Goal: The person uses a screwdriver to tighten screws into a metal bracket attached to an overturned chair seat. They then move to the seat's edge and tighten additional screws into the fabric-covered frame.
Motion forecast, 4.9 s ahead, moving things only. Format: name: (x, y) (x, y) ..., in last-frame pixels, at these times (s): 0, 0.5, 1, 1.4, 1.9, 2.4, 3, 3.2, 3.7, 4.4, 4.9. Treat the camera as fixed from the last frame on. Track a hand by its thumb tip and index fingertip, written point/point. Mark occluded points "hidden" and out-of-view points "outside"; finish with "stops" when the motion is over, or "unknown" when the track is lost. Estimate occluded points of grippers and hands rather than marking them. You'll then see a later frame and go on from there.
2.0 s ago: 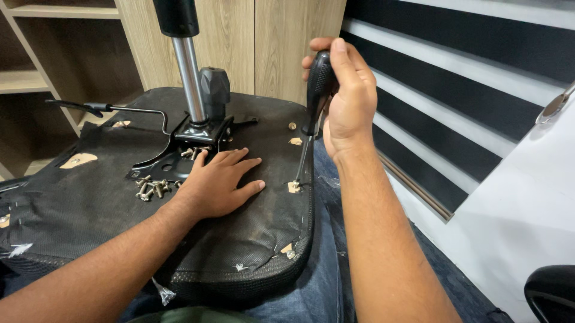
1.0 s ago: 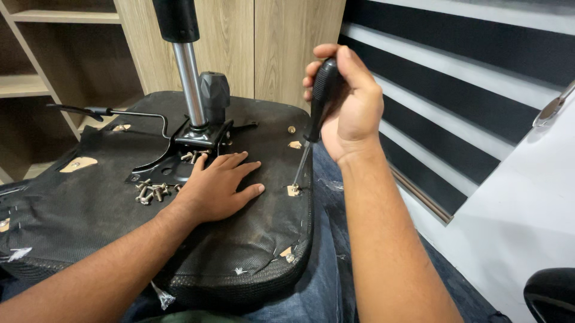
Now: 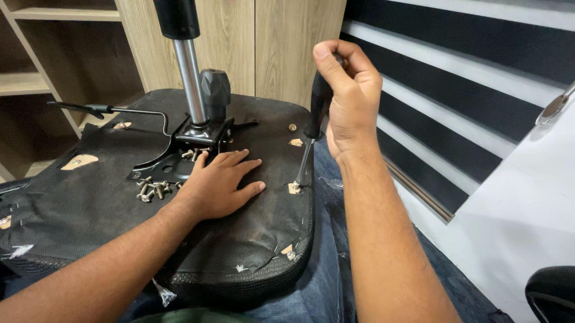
right hand: (325, 47)/(316, 47) (328, 48)/(318, 49) (338, 45)/(322, 53) (349, 45)/(323, 51) (346, 47)/(319, 50) (340, 48)/(317, 48) (328, 45)/(309, 47) (340, 43)/(313, 48) (341, 45)/(316, 47) (335, 41)/(316, 49) (336, 40)/(313, 47)

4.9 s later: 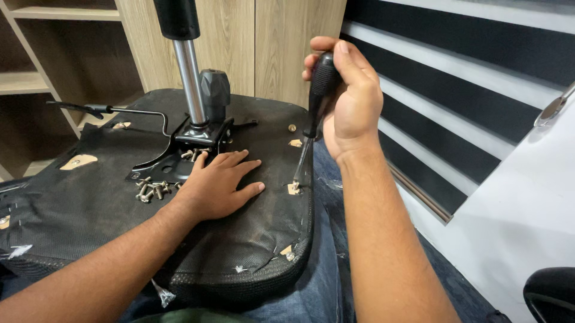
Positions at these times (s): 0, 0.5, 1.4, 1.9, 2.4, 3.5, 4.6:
right hand: (336, 41)/(313, 48) (344, 48)/(320, 47) (312, 46)/(308, 47) (323, 46)/(310, 45) (314, 49)/(305, 43) (328, 50)/(318, 39) (333, 46)/(318, 44)

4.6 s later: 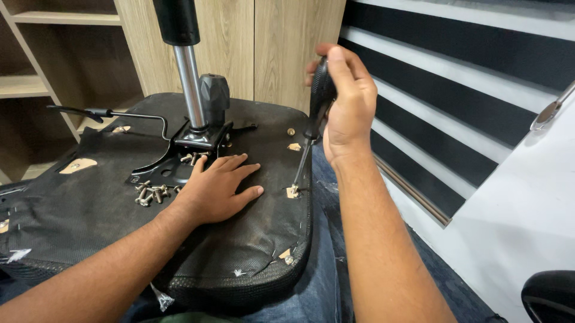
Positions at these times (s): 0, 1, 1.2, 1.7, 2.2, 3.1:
right hand: (332, 52)/(317, 50) (348, 50)/(319, 51) (342, 52)/(322, 55) (347, 51)/(324, 55) (349, 50)/(321, 53) (317, 50)/(313, 51)

